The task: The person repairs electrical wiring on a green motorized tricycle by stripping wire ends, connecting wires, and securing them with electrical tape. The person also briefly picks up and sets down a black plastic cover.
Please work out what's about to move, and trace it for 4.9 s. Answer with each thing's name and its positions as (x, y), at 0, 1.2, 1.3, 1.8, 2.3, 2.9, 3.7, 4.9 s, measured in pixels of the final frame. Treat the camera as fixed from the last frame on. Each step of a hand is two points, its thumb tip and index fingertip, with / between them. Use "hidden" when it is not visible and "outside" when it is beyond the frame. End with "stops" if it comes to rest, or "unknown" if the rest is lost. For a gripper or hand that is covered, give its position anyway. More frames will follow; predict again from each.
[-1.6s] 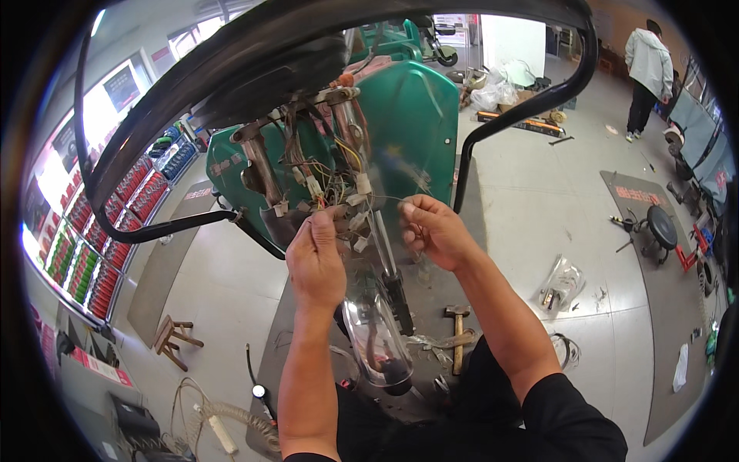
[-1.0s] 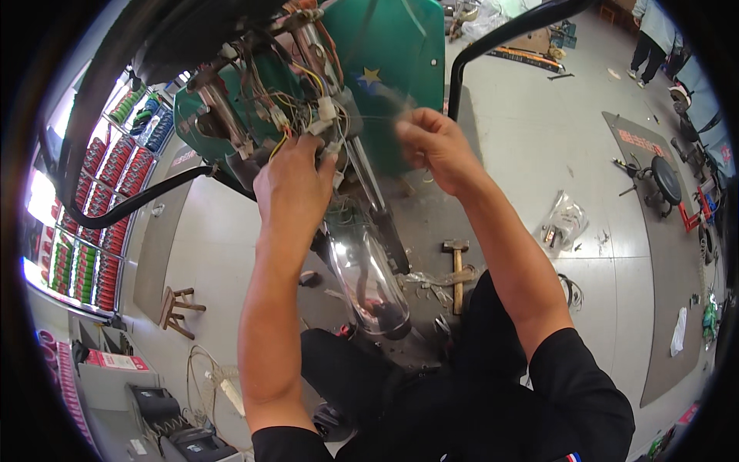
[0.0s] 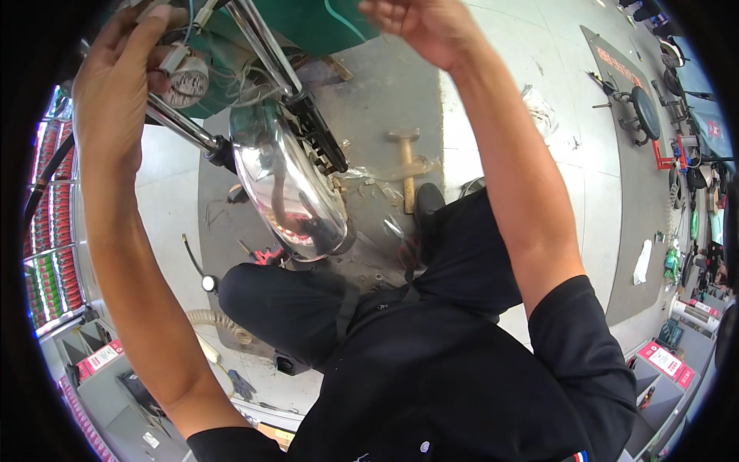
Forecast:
white plastic connector with short wire leads: (360, 9) (407, 27) outside outside outside outside outside outside
multicolored wiring harness with white plugs: (179, 23) (157, 5) (155, 5) (159, 4) outside hidden hidden hidden
left hand: (171, 14)/(162, 15) (125, 49)/(149, 25) (137, 37)/(163, 16) (157, 29)/(186, 17) outside unknown
right hand: outside (399, 30)/(402, 28) outside outside outside outside outside outside

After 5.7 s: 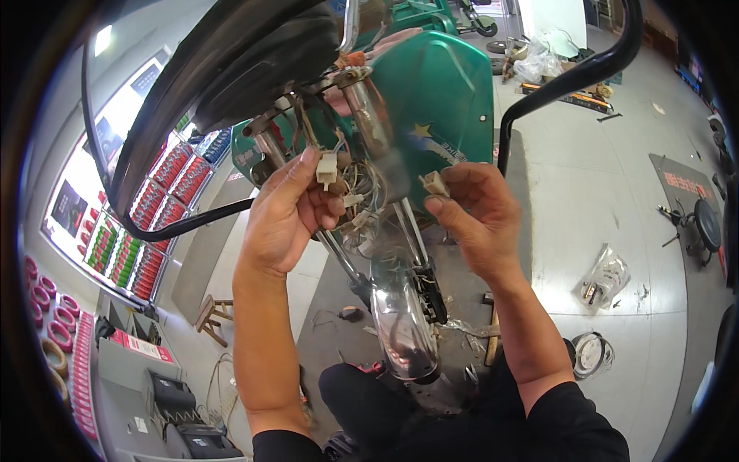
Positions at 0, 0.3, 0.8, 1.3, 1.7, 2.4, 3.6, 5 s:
white plastic connector with short wire leads: (434, 185) (434, 183) (437, 184) (441, 182) (434, 183) (442, 181) (410, 218) (436, 218)
multicolored wiring harness with white plugs: (346, 187) (345, 198) (348, 193) (354, 194) (357, 192) (355, 192) (350, 191) (362, 193)
left hand: (302, 149)/(340, 161) (317, 159)/(333, 166) (312, 182)/(314, 176) (298, 187)/(298, 179) (312, 174)/(305, 163) (309, 154)/(307, 155) (295, 158)/(302, 161) (315, 169)/(302, 155)
right hand: (430, 204)/(445, 175) (432, 201)/(445, 172) (436, 199)/(446, 172) (439, 197)/(447, 172) (432, 198)/(438, 175) (441, 196)/(447, 171) (410, 238)/(416, 205) (442, 238)/(440, 207)

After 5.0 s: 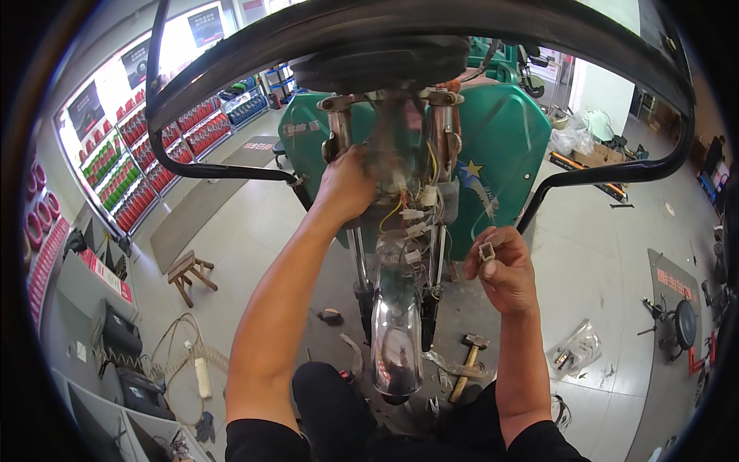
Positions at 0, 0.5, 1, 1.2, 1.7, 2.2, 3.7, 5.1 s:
white plastic connector with short wire leads: (486, 251) (488, 244) (496, 230) (488, 225) (490, 221) (500, 216) (473, 224) (489, 217)
multicolored wiring harness with white plugs: (409, 206) (412, 204) (398, 204) (391, 201) (367, 194) (367, 196) (408, 197) (445, 190)
left hand: (374, 168)/(363, 149) (390, 174)/(382, 173) (372, 180)/(362, 170) (358, 188)/(351, 172) (307, 184)/(309, 184) (335, 227)/(335, 229) (420, 195)/(409, 182) (445, 157)/(459, 170)
right hand: (488, 269)/(490, 242) (491, 261)/(493, 238) (498, 243)/(495, 224) (492, 233)/(490, 217) (492, 225)/(487, 211) (498, 229)/(499, 211) (469, 238)/(482, 222) (489, 232)/(499, 215)

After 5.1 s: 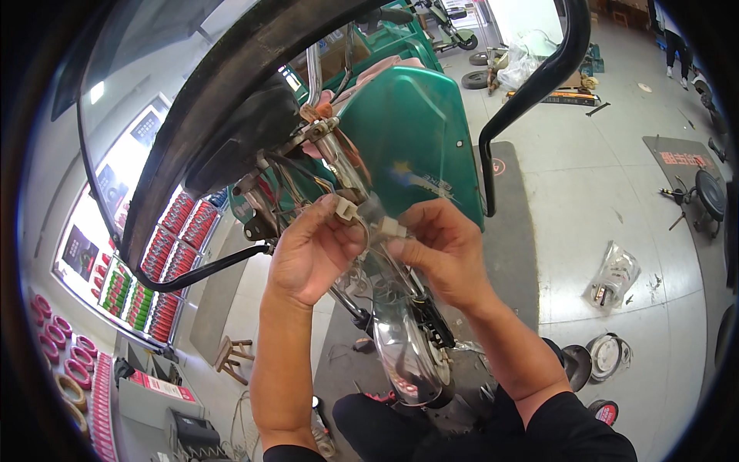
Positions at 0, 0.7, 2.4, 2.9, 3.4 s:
white plastic connector with short wire leads: (391, 229) (425, 207) (436, 212) (438, 274) (426, 263)
multicolored wiring harness with white plugs: (350, 219) (339, 242) (349, 241) stops
left hand: (321, 198)/(343, 199) (293, 243)/(298, 241) (358, 310)/(354, 298) (384, 294)/(383, 286) (391, 301)/(389, 285)
right hand: (395, 244)/(404, 220) (429, 214)/(434, 204) (450, 210)/(432, 200) (439, 266)/(435, 265) (427, 270)/(426, 260)

